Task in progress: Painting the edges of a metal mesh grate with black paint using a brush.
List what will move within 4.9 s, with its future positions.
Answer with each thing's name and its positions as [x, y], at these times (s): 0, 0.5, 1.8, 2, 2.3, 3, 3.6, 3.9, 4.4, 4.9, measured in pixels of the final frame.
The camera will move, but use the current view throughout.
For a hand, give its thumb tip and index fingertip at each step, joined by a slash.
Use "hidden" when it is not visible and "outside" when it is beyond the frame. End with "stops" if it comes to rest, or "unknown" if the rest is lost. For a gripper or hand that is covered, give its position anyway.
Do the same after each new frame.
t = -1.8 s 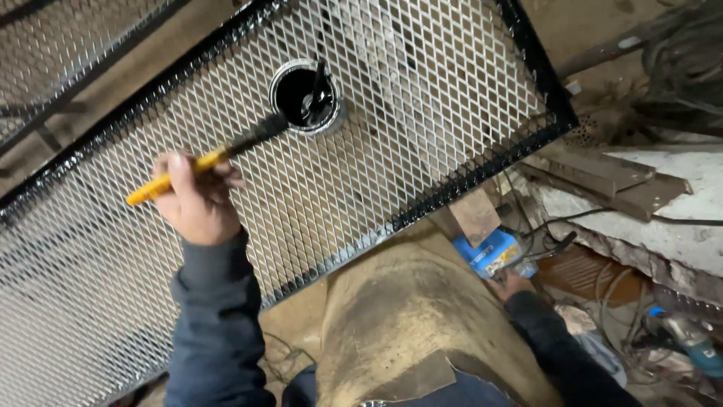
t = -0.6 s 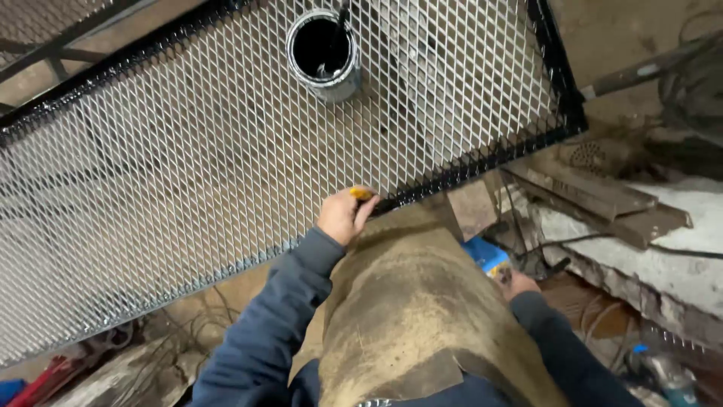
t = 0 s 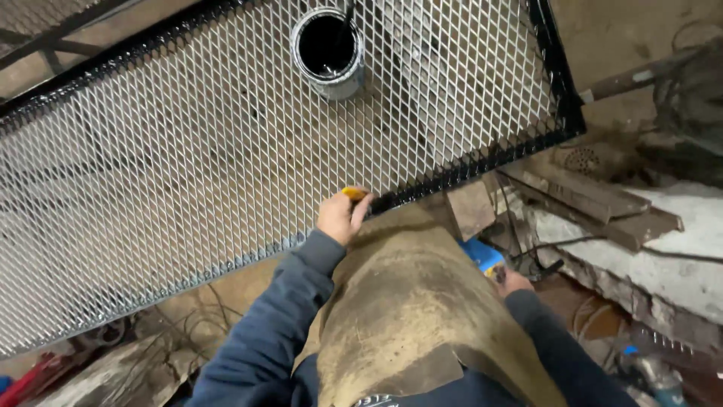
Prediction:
yellow-handled paintbrush: [358, 198] [401, 188] [335, 204] [342, 216] [359, 211] [352, 209] [371, 183] [378, 185] [364, 183] [359, 212]
left hand: [369, 198]/[366, 193] [405, 192]/[398, 185] [339, 202]/[335, 199] [347, 217]/[339, 214] [365, 210]/[364, 203] [358, 211]/[350, 200] [378, 187]/[380, 180] [383, 192]/[384, 187] [366, 187]/[373, 185] [358, 216]/[365, 215]
right hand: [493, 281]/[502, 271] [492, 280]/[499, 267] [485, 275]/[504, 259] [490, 275]/[507, 258] [487, 274]/[501, 263] [482, 300]/[493, 296] [445, 321]/[456, 318] [446, 321]/[465, 315] [453, 321]/[464, 314] [453, 315]/[466, 309]

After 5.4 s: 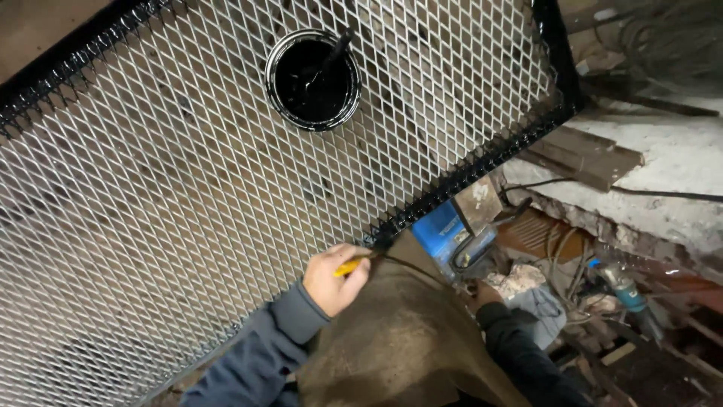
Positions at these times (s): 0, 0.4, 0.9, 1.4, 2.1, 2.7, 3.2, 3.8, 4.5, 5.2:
yellow-handled paintbrush: [361, 260] [353, 234] [398, 245] [268, 192] [235, 68] [234, 69] [190, 122] [266, 264] [302, 241] [297, 239]
left hand: [364, 264]/[368, 253] [360, 234]/[362, 233] [408, 249]/[410, 231] [268, 203]/[256, 187] [260, 58]/[238, 47] [259, 61]/[237, 47] [186, 111]/[169, 109] [250, 266]/[257, 257] [311, 239]/[307, 236] [309, 239]/[302, 234]
right hand: [459, 292]/[470, 280] [460, 290]/[467, 278] [461, 283]/[470, 274] [457, 259]/[463, 246] [468, 265]/[468, 260] [461, 262]/[462, 260] [462, 262]/[460, 252] [473, 231]/[475, 219] [474, 231]/[476, 216] [476, 225]/[479, 210]

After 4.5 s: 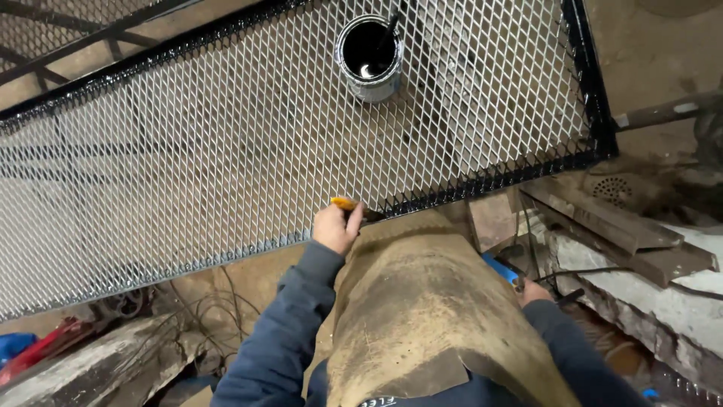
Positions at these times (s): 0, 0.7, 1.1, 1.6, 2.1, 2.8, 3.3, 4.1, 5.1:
yellow-handled paintbrush: [351, 208] [349, 203] [364, 198] [395, 186] [342, 205] [382, 218] [373, 219] [347, 190] [397, 178]
left hand: [359, 206]/[356, 207] [358, 205]/[354, 202] [376, 196]/[370, 196] [399, 193]/[393, 183] [350, 206]/[343, 203] [384, 215]/[385, 210] [377, 217]/[378, 212] [354, 189]/[360, 194] [400, 177]/[405, 177]
right hand: [514, 292]/[520, 279] [518, 286]/[524, 273] [513, 284]/[522, 271] [512, 285]/[522, 273] [514, 284]/[520, 271] [507, 277]/[516, 264] [503, 286]/[513, 274] [471, 325]/[483, 320] [463, 343]/[477, 334]

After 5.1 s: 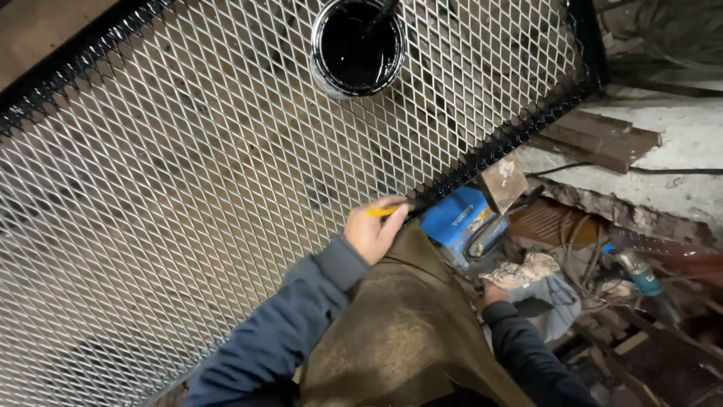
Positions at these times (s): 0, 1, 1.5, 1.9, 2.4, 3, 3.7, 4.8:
yellow-handled paintbrush: [396, 208] [321, 216] [340, 45] [334, 43] [329, 51] [244, 115] [324, 271] [340, 262]
left hand: [401, 208]/[402, 202] [326, 221]/[324, 204] [348, 55]/[339, 31] [341, 56]/[333, 34] [336, 61]/[326, 39] [198, 113]/[211, 109] [330, 270]/[326, 268] [352, 258]/[347, 256]
right hand: [469, 295]/[478, 281] [461, 285]/[473, 275] [454, 282]/[465, 274] [463, 276]/[464, 269] [462, 276]/[463, 269] [463, 263]/[469, 257] [481, 244]/[481, 229] [473, 243]/[483, 233]

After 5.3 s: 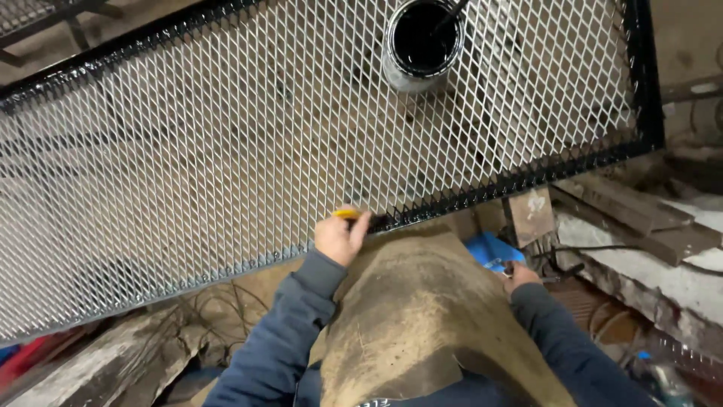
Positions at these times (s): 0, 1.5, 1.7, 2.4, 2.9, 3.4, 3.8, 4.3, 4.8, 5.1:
yellow-handled paintbrush: [356, 218] [364, 206] [406, 213] [367, 200] [383, 202] [387, 192] [371, 207] [362, 205] [384, 60] outside
left hand: [363, 211]/[360, 212] [367, 215]/[358, 210] [400, 218]/[397, 209] [379, 214]/[375, 211] [386, 200]/[388, 197] [402, 196]/[399, 200] [380, 205]/[380, 209] [373, 205]/[364, 213] [380, 72]/[371, 47] [435, 2]/outside
right hand: [498, 274]/[509, 263] [490, 269]/[502, 264] [489, 267]/[503, 257] [485, 289]/[493, 281] [477, 308]/[493, 296] [477, 300]/[498, 290] [479, 297]/[493, 289] [480, 286]/[497, 279] [479, 287]/[488, 283] [475, 295]/[487, 291]

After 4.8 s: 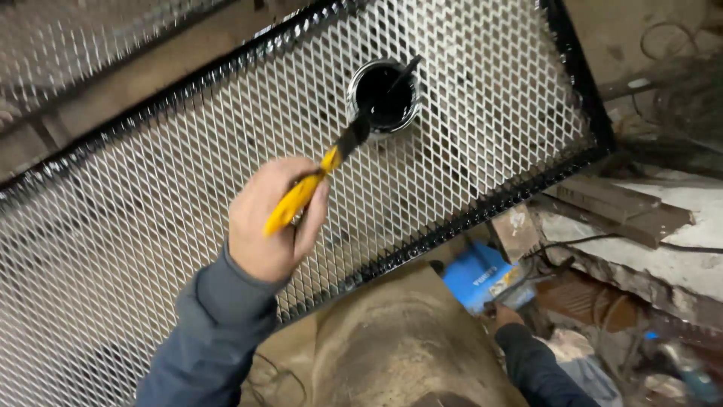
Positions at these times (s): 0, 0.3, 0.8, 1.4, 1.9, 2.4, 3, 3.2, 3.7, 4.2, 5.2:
yellow-handled paintbrush: [321, 172] [360, 94] [357, 91] [314, 97] [274, 291] [294, 314] [326, 300] [328, 304] [327, 308] [322, 318] [370, 265]
left hand: [318, 183]/[304, 164] [364, 98]/[361, 79] [361, 101]/[355, 84] [323, 88]/[310, 92] [262, 298]/[264, 286] [296, 307]/[293, 309] [334, 299]/[330, 297] [339, 302]/[332, 302] [338, 303]/[329, 300] [334, 315]/[327, 314] [374, 278]/[363, 271]
right hand: [478, 314]/[486, 307] [476, 322]/[487, 314] [478, 321]/[486, 315] [481, 318]/[483, 309] [494, 302]/[495, 293] [498, 301]/[499, 285] [489, 300]/[491, 289] [492, 297]/[490, 284] [482, 293]/[489, 280] [482, 294]/[487, 281] [476, 296]/[484, 281]

